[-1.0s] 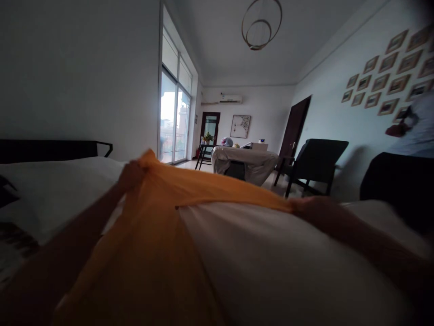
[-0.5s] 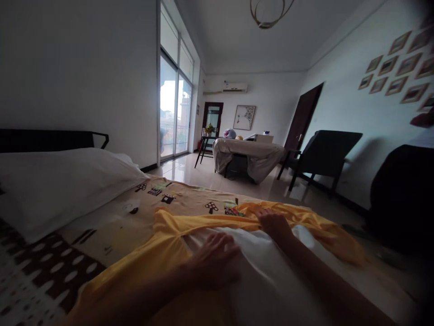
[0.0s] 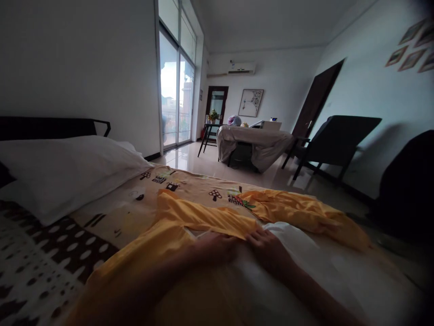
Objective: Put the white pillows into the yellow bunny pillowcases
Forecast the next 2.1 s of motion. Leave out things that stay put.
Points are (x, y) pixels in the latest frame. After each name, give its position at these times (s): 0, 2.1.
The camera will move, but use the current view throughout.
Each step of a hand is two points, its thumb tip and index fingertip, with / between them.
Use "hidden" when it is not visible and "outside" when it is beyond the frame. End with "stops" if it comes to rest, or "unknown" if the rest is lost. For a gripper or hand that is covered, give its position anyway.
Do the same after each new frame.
yellow bunny pillowcase: (173, 240) (233, 202)
white pillow: (271, 281) (230, 263)
left hand: (229, 249)/(231, 242) (207, 203)/(210, 202)
right hand: (250, 241)/(247, 244) (284, 256)/(281, 238)

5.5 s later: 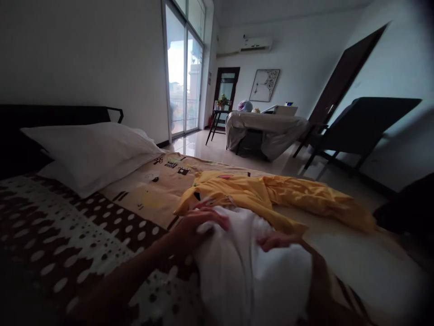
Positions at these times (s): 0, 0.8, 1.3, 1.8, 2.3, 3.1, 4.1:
yellow bunny pillowcase: (229, 193) (229, 196) (229, 195) (232, 198) (229, 192) (224, 185) (236, 187)
white pillow: (248, 263) (235, 265) (237, 249) (237, 251) (232, 229) (235, 225) (236, 227)
left hand: (218, 234)/(221, 237) (243, 230)/(236, 240) (236, 215)/(232, 225) (219, 217)/(218, 215) unknown

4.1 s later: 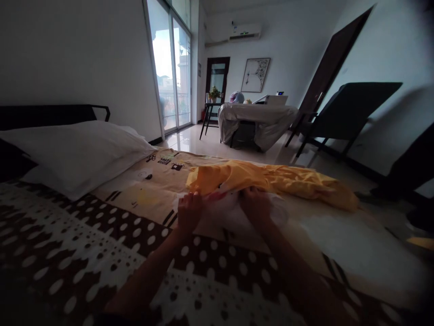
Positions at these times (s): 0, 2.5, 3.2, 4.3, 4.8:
yellow bunny pillowcase: (227, 177) hidden (297, 224) (273, 199) (270, 186)
white pillow: (229, 216) (225, 241) (231, 276) hidden (232, 226)
right hand: (244, 195)/(242, 193) (184, 239)/(186, 236) (238, 282)/(220, 262) unknown

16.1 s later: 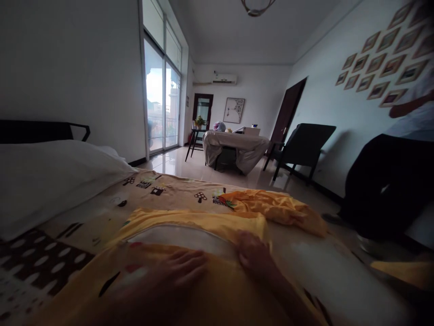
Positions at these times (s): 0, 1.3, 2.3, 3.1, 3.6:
yellow bunny pillowcase: (193, 281) (186, 282) (185, 297) (188, 285) (195, 277)
left hand: (202, 283)/(218, 267) (131, 227)/(132, 231) (135, 237)/(142, 236) (232, 306)/(228, 299) (253, 292)/(249, 272)
right hand: (242, 254)/(237, 236) (249, 256)/(255, 260) (246, 258)/(249, 271) (266, 254)/(263, 250) (259, 233)/(255, 230)

